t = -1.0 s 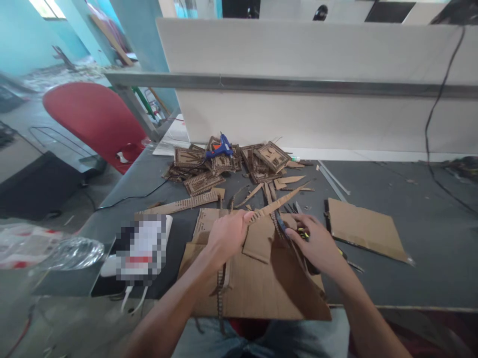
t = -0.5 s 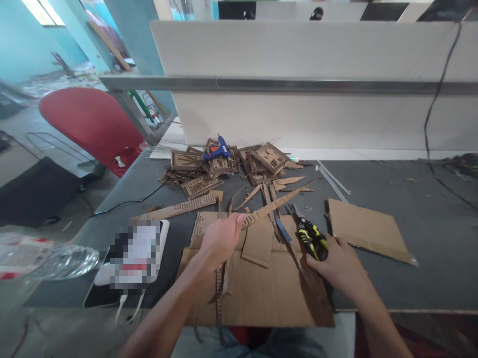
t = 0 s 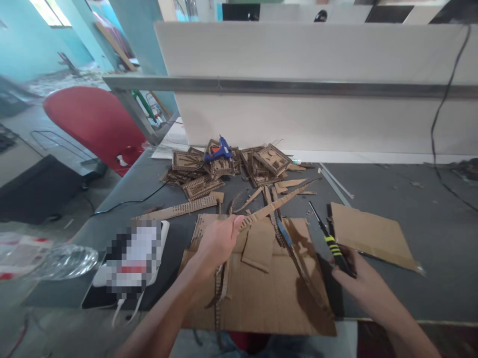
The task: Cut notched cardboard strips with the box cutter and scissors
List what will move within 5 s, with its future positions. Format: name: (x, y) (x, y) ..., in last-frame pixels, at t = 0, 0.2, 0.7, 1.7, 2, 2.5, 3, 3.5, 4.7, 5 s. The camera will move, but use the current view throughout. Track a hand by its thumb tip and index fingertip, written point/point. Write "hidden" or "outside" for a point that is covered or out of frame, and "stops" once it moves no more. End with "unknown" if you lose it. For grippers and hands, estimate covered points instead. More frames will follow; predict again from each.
yellow and black scissors: (331, 244) (314, 267) (284, 257) (317, 250) (326, 248) (325, 252) (326, 253) (328, 258) stops
pointed corrugated cardboard strip: (272, 207) (273, 205) (280, 204) (283, 215) stops
short blue-backed cardboard strip: hidden hidden hidden (199, 226) (206, 244) (206, 242) (205, 240) (186, 256) (195, 260) (195, 257)
long corrugated cardboard strip: (218, 280) (218, 280) (218, 280) (218, 280) (218, 280) (218, 280) (218, 280) (218, 280) (222, 299) (256, 316)
left hand: (239, 217)/(236, 232) (240, 215)/(237, 234) (245, 217)/(243, 234) (197, 222)/(199, 239) (209, 239)/(201, 231) (219, 245)/(215, 243) (206, 243)/(205, 251) (190, 258)/(186, 252) (190, 273)/(185, 269) (192, 266)/(187, 263)
right hand: (331, 267)/(328, 254) (321, 297)/(306, 269) (290, 286)/(277, 264) (313, 262)/(316, 251) (326, 260)/(339, 246) (323, 260)/(341, 247) (322, 261)/(340, 246) (334, 263)/(341, 250) (229, 325)/(239, 322) (264, 327)/(259, 304)

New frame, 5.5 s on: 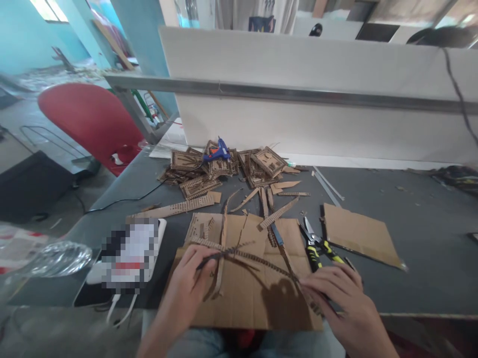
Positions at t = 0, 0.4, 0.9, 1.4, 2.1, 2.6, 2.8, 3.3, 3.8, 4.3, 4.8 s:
short blue-backed cardboard strip: (223, 255) (244, 267) (263, 273) (253, 256) (230, 228) (243, 240) (243, 239) (247, 233) (246, 234) (247, 238) (244, 241)
long corrugated cardboard strip: (280, 271) (299, 281) (315, 262) (303, 233) (311, 238) (300, 231) (301, 230) (297, 232) (290, 230) (292, 231) (291, 234)
left hand: (213, 261)/(219, 259) (238, 268)/(238, 270) (244, 267)/(252, 268) (237, 254)/(240, 253) (220, 233)/(223, 232) (243, 248)/(248, 236) (245, 245)/(251, 234) (244, 239)/(248, 229) (241, 242)/(245, 237) (241, 250)/(242, 241) (237, 252)/(235, 243)
right hand: (306, 288)/(300, 287) (324, 291)/(315, 289) (297, 274)/(302, 244) (307, 227)/(303, 228) (297, 237)/(298, 237) (278, 230)/(282, 232) (277, 229)/(280, 231) (265, 229)/(270, 228) (268, 232)/(271, 228) (270, 231)/(272, 231) (265, 234)/(268, 232)

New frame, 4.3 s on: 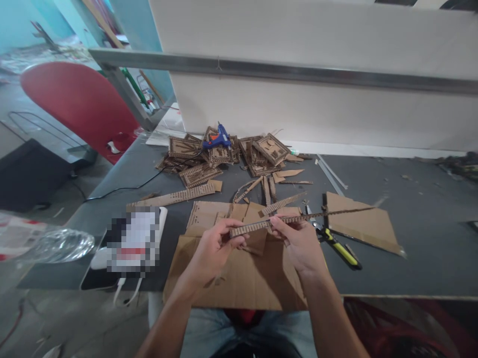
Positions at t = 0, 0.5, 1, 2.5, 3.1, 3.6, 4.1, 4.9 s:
yellow and black scissors: (326, 237) (326, 237) (326, 237) (318, 232) (315, 234) (319, 234) (288, 251) (274, 238)
short blue-backed cardboard strip: (249, 225) (246, 228) hidden hidden (234, 211) (232, 211) (234, 214) (236, 219)
long corrugated cardboard strip: (295, 219) (294, 222) (303, 227) (289, 211) (258, 189) (256, 184) (260, 182) (273, 192)
left hand: (243, 237)/(244, 228) (239, 239)/(237, 230) (255, 212)/(255, 218) (241, 225)/(239, 234) (241, 204)/(241, 219) (239, 202)/(239, 216) (240, 201)/(240, 215) (245, 207)/(246, 221)
right hand: (272, 219)/(274, 219) (268, 221)/(271, 219) (253, 228)/(258, 225) (309, 234)/(320, 224) (318, 246)/(329, 240) (327, 248)/(330, 236) (284, 267)/(279, 260) (264, 249)/(265, 251)

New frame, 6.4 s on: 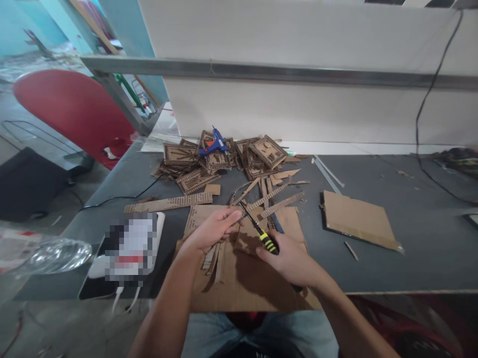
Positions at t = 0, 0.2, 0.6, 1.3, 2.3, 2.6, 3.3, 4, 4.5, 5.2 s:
yellow and black scissors: (264, 238) (264, 236) (275, 233) (320, 235) stops
short blue-backed cardboard strip: hidden hidden hidden hidden (197, 241) (196, 244) (238, 239) (241, 239) (242, 239) (247, 248)
curved corrugated cardboard strip: (221, 254) (221, 254) (221, 254) (221, 254) (221, 254) (226, 220) (244, 212) (246, 211) (249, 208) (255, 210)
left hand: (243, 211)/(241, 225) (243, 211)/(241, 225) (207, 210)/(210, 220) (214, 236)/(207, 222) (207, 232)/(203, 231) (209, 233)/(204, 233) (244, 239)/(238, 241) (246, 239)/(254, 242) (247, 238)/(252, 256) (250, 239)/(260, 260)
right hand: (258, 248)/(263, 248) (260, 247)/(264, 248) (268, 243)/(270, 242) (311, 240)/(315, 239) (221, 265)/(230, 254) (225, 261)/(226, 248) (244, 249)/(246, 234) (246, 252)/(248, 238) (249, 243)/(250, 242) (256, 236)/(255, 243)

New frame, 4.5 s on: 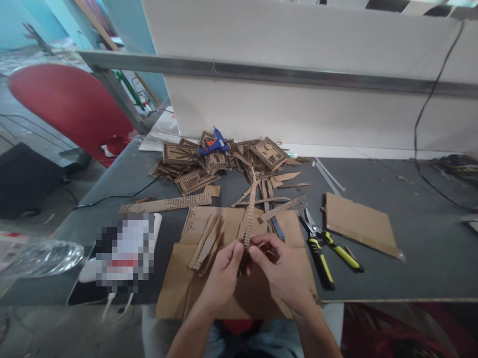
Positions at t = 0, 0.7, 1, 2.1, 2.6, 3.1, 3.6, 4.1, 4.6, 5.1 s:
short blue-backed cardboard strip: (242, 244) (247, 253) (246, 244) (251, 245) (253, 245) (254, 241) (253, 238) (251, 238) (253, 240) (254, 242)
curved corrugated cardboard strip: (250, 213) (258, 215) (260, 216) (261, 216) (263, 214) (262, 212) (259, 212) (257, 211) (260, 213) (270, 211)
left hand: (247, 243)/(252, 262) (250, 244)/(260, 266) (250, 244)/(254, 249) (253, 243)/(258, 266) (255, 244)/(260, 267) (257, 244)/(261, 265) (266, 250)/(267, 273) (263, 248)/(267, 271) (265, 250)/(273, 260) (268, 259)/(270, 273)
right hand: (249, 248)/(250, 246) (257, 241)/(255, 248) (260, 239)/(258, 244) (258, 235)/(258, 239) (257, 233)/(260, 238) (259, 230)/(262, 227) (258, 226)/(261, 223) (255, 226)/(254, 220) (258, 226)/(257, 222) (259, 230)/(257, 228)

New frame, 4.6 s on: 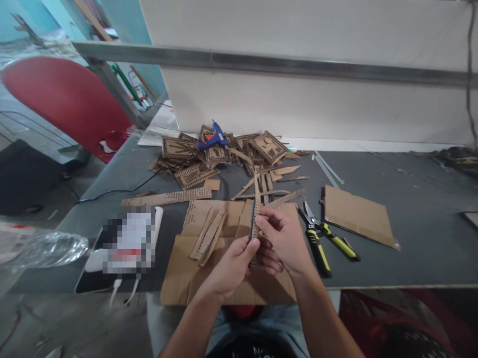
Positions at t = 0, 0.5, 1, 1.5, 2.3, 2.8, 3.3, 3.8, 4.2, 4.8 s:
yellow and black scissors: (320, 233) (320, 233) (320, 233) (320, 233) (320, 233) (317, 233) (320, 237) (284, 256) (276, 252) (275, 241)
short blue-backed cardboard strip: (252, 231) (253, 232) (250, 237) hidden hidden (232, 273) (227, 277) (225, 276) (217, 274) (216, 265)
curved corrugated cardboard strip: (258, 201) (266, 199) (267, 201) (260, 207) (240, 204) (244, 203) (249, 204) (254, 207) (255, 206) (252, 193)
left hand: (264, 239)/(272, 249) (267, 247)/(269, 261) (261, 250)/(261, 268) (257, 234)/(261, 229) (244, 225)/(251, 238) (241, 226)/(244, 244) (240, 228)/(240, 247) (244, 228)/(243, 247) (248, 225)/(244, 242) (237, 218)/(236, 233)
right hand: (257, 217)/(256, 213) (257, 220)/(256, 219) (256, 226)/(254, 225) (251, 239)/(249, 237) (296, 238)/(298, 228) (319, 249)/(331, 239) (324, 257)/(312, 241) (297, 281)/(277, 251) (289, 273)/(275, 262) (278, 259)/(270, 242)

